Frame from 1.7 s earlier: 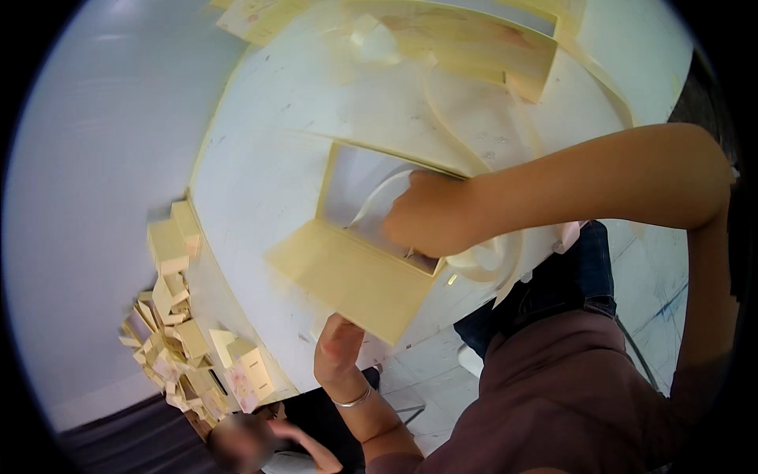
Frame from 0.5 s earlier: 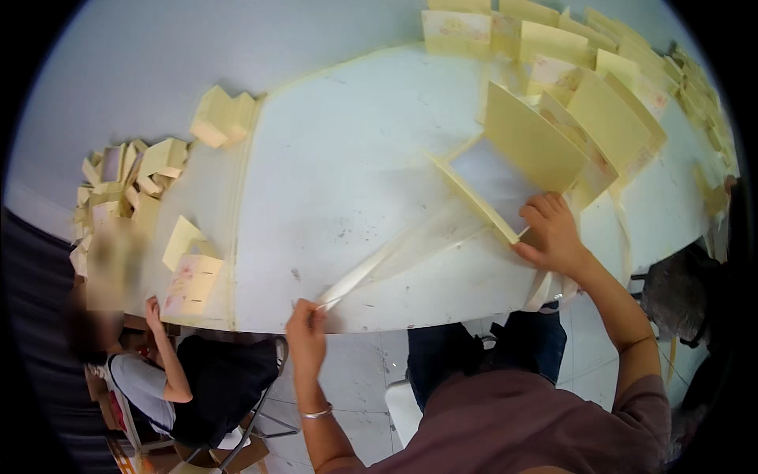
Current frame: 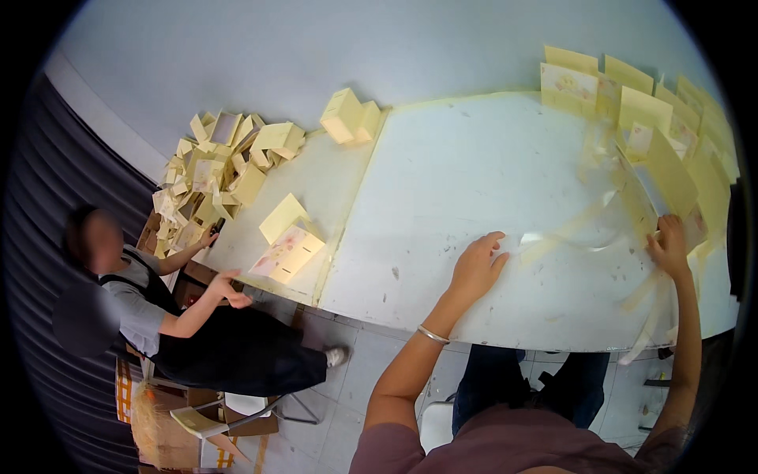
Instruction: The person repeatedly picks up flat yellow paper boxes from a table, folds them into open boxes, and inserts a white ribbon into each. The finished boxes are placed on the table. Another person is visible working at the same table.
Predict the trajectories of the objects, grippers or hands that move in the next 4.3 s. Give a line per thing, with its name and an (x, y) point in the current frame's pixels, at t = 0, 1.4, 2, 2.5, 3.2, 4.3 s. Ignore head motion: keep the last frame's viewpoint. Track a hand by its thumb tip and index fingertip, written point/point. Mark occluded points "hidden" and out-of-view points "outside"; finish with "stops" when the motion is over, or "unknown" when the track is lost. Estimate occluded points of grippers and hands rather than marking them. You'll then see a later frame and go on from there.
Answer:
yellow paper gift box: (341, 115) (440, 233) (453, 225) (508, 229) (525, 288) (565, 254)
yellow paper gift box: (367, 121) (367, 121) (432, 130) (551, 171) stops
yellow paper gift box: (568, 83) (568, 83) (568, 83) (568, 83) (568, 83) (534, 83)
left hand: (503, 257)/(499, 244) (434, 280)/(424, 252) (452, 268)/(437, 240) (491, 276)/(489, 232) (512, 250)/(516, 247) (511, 86)/(507, 77)
right hand: (653, 243)/(657, 225) (390, 149)/(383, 125) (439, 163)/(433, 149) (547, 239)/(539, 208) (523, 258)/(545, 247) (529, 253)/(534, 249)

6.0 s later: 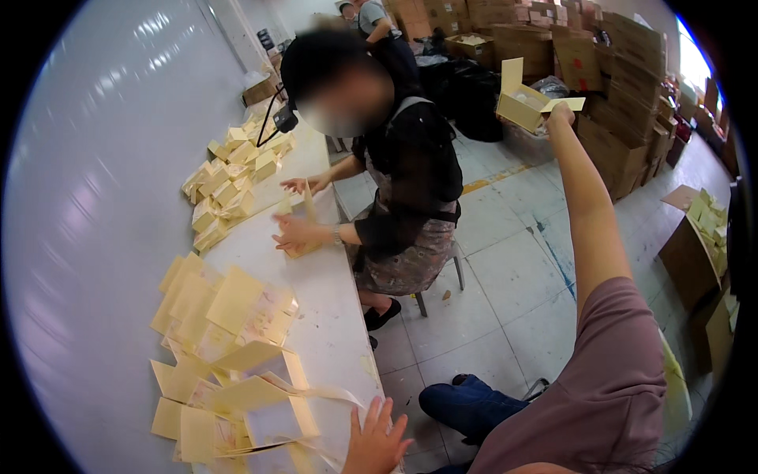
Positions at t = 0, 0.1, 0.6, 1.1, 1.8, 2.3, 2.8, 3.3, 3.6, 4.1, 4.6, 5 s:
yellow paper gift box: (527, 104) (524, 91) (480, 60) (468, 52) (380, 5) hidden hidden hidden hidden hidden hidden hidden
left hand: (411, 439)/(407, 416) (421, 447)/(420, 423) (443, 365)/(429, 355) (431, 302)/(420, 305) (444, 335)/(442, 345) outside outside outside outside outside outside outside
right hand: (562, 100)/(560, 103) (553, 88)/(555, 93) (506, 54)/(506, 59) (489, 40)/(489, 47) (447, 58)/(450, 58) (467, 334)/(449, 342) outside outside outside outside outside outside

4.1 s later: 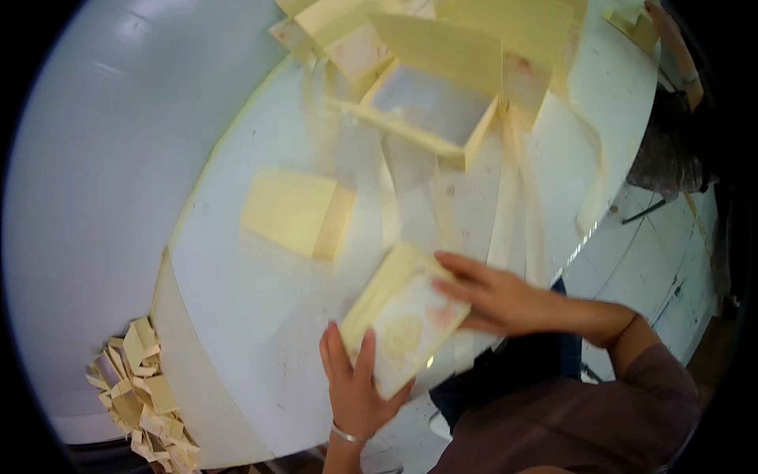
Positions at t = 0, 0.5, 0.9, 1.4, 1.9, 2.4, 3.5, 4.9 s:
yellow paper gift box: (403, 320) (388, 329) (386, 323) (405, 317) (375, 345) (380, 337) (352, 317) (347, 338)
white satin ribbon: hidden hidden hidden hidden hidden hidden (349, 315) (370, 301)
left hand: (408, 377)/(368, 329) (385, 355)/(347, 308) (358, 336)/(339, 293) (376, 355)/(362, 287) (328, 373)/(323, 340) (400, 402)/(386, 394) (345, 394)/(342, 385) (306, 320)/(341, 277)
right hand: (457, 323)/(439, 279) (442, 313)/(389, 272) (449, 323)/(429, 320) (462, 362)/(443, 356) (472, 318)/(444, 283) (463, 306)/(433, 303) (395, 212)/(397, 216) (332, 294)/(315, 294)

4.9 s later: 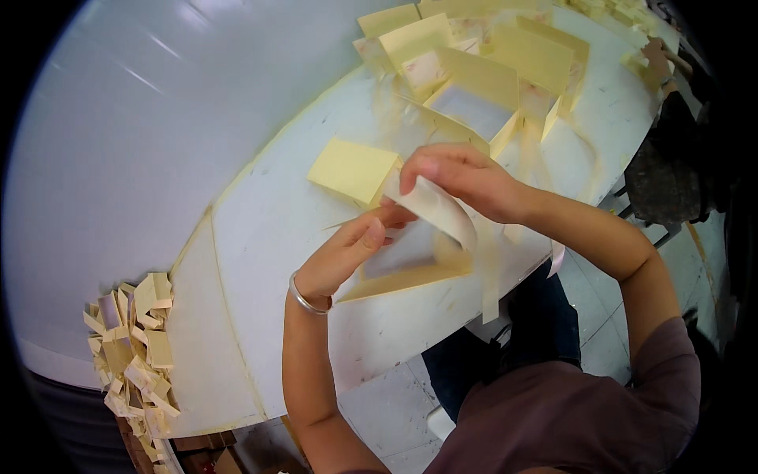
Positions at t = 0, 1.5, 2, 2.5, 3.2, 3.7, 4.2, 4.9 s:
yellow paper gift box: (405, 255) (405, 255) (404, 250) (446, 283) (441, 304) (437, 272) (438, 245) (434, 247)
white satin ribbon: (436, 211) (597, 208) (393, 278) hidden hidden (492, 282) (513, 260) (485, 260)
left hand: (385, 217)/(404, 211) (496, 281)/(486, 267) (382, 297)/(382, 284) (416, 361)/(423, 354) (414, 373)/(424, 369) (408, 303)/(404, 296) (408, 289)/(393, 281) (411, 288)/(397, 281)
right hand: (419, 186)/(405, 186) (496, 300)/(448, 249) (403, 274)/(393, 278) (450, 276)/(452, 272) (423, 307)/(426, 303) (413, 283)/(409, 286) (423, 261)/(415, 263) (426, 257)/(415, 263)

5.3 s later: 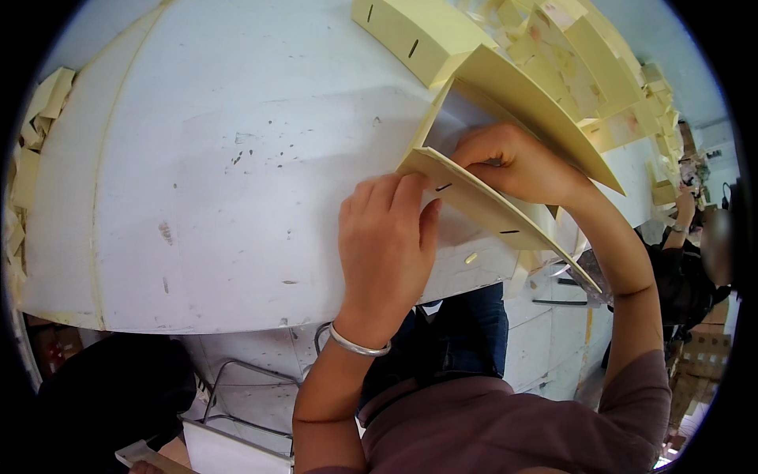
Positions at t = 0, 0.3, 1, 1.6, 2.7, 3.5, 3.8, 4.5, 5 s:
yellow paper gift box: (497, 166) (497, 167) (496, 166) (499, 160) (445, 175) (568, 171) (586, 238) (596, 209) (555, 197)
white satin ribbon: (547, 225) (547, 229) (545, 233) (546, 242) (576, 124) (419, 198) (512, 168) (560, 218) (551, 223)
left hand: (429, 206)/(424, 185) (431, 203)/(423, 179) (431, 203)/(421, 178) (443, 207)/(439, 186) (230, 143)/(244, 141) (388, 49)/(378, 53) (262, 62)/(237, 56) (538, 226)/(547, 219) (474, 216)/(496, 203)
right hand: (466, 179)/(452, 179) (460, 177)/(450, 174) (464, 179)/(455, 179) (469, 183)/(453, 178) (651, 175)/(648, 151) (512, 182)/(518, 174) (596, 202)/(590, 199) (611, 239)/(612, 231) (563, 211)/(562, 212)

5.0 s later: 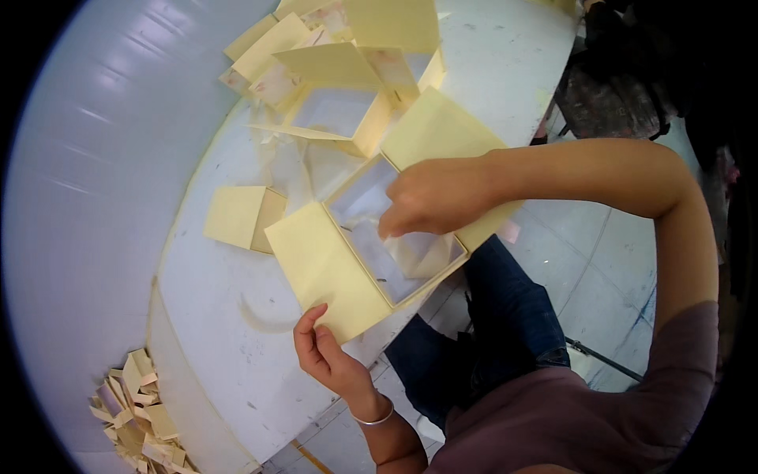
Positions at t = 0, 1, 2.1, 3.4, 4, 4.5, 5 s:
yellow paper gift box: (394, 228) (383, 230) (386, 234) (485, 68) (475, 67) stops
white satin ribbon: (409, 251) (373, 226) (353, 233) (436, 214) stops
yellow paper gift box: (244, 218) (244, 218) (244, 218) (244, 218) (335, 288) (338, 262) (344, 250)
left hand: (318, 330)/(326, 309) (326, 338)/(332, 317) (384, 305)/(378, 289) (311, 223)/(277, 184) (258, 295)/(232, 272) (282, 339)/(238, 290) (316, 319)/(267, 273)
right hand: (404, 236)/(415, 227) (428, 267)/(423, 264) (413, 280)/(417, 276) (535, 127)/(521, 87) (377, 365)/(327, 339) (334, 218)/(309, 226) (298, 196)/(305, 211)

